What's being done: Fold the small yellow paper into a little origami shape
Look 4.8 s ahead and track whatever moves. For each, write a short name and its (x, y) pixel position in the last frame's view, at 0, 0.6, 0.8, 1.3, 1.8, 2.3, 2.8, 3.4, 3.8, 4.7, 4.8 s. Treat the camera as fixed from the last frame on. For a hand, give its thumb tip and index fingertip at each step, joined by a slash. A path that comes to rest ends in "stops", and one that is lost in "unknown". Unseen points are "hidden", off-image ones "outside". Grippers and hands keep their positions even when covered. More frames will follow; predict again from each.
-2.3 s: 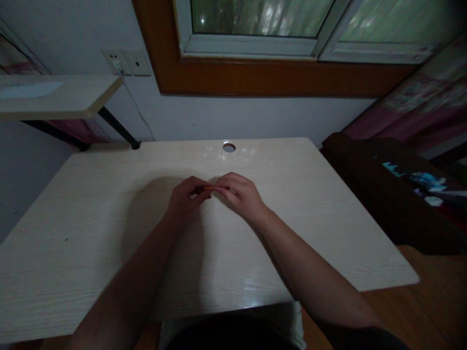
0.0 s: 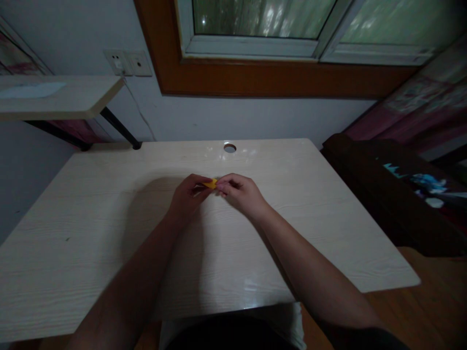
small yellow folded paper: (212, 184) (215, 182) (216, 184) (212, 188) (215, 189) (217, 192) (211, 186) (206, 183) stops
left hand: (212, 191)/(210, 183) (210, 190)/(208, 189) (214, 194)/(209, 191) (217, 193)/(211, 188) (217, 191)/(214, 190) (217, 193)/(218, 199) (212, 189)/(213, 191) stops

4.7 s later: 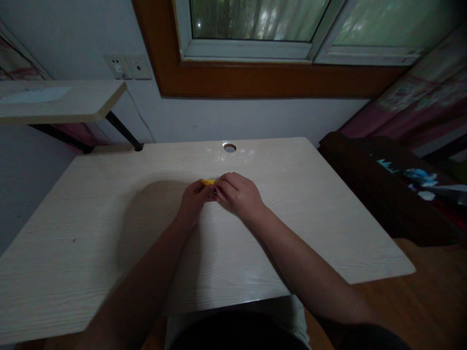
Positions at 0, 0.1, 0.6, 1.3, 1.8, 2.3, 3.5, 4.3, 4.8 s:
small yellow folded paper: (208, 182) (209, 182) (214, 182) stops
right hand: (217, 189)/(217, 188) (217, 189)/(217, 187) (222, 188)/(219, 186) (223, 180)/(222, 182) stops

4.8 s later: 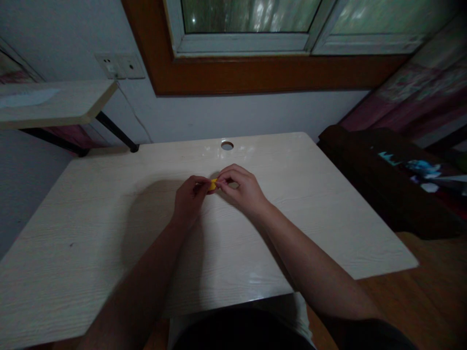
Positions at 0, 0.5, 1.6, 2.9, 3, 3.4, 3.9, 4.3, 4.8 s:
small yellow folded paper: (213, 184) (210, 181) (219, 192) (214, 187) (214, 188) (213, 187) (209, 182) (211, 187) (212, 185)
left hand: (210, 184)/(208, 183) (207, 180)/(204, 181) (220, 190)/(217, 193) (214, 188)/(213, 193) (214, 190)/(213, 194) (213, 189)/(213, 192) (211, 185)/(211, 187) (210, 182)/(210, 187) (208, 180)/(208, 187)
right hand: (219, 183)/(218, 185) (224, 176)/(225, 175) (219, 181)/(220, 176) (216, 186)/(220, 180) (215, 186)/(221, 181) (215, 187)/(219, 183) (214, 187)/(219, 184) (215, 189)/(217, 186) (218, 185)/(221, 183)

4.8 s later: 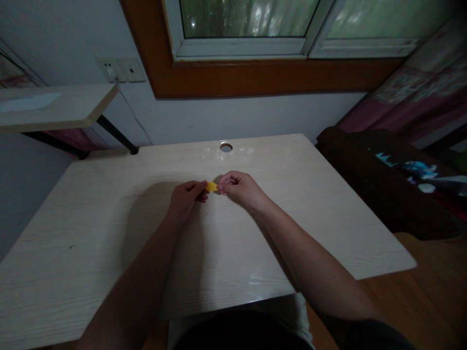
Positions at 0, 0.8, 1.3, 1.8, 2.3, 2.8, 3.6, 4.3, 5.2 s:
left hand: (207, 182)/(208, 189) (211, 186)/(209, 194) (210, 185)/(210, 191) (213, 186)/(212, 191) (210, 184)/(211, 188) (207, 183)/(209, 183) (205, 181)/(206, 180) (202, 180)/(204, 178) (201, 179)/(203, 177)

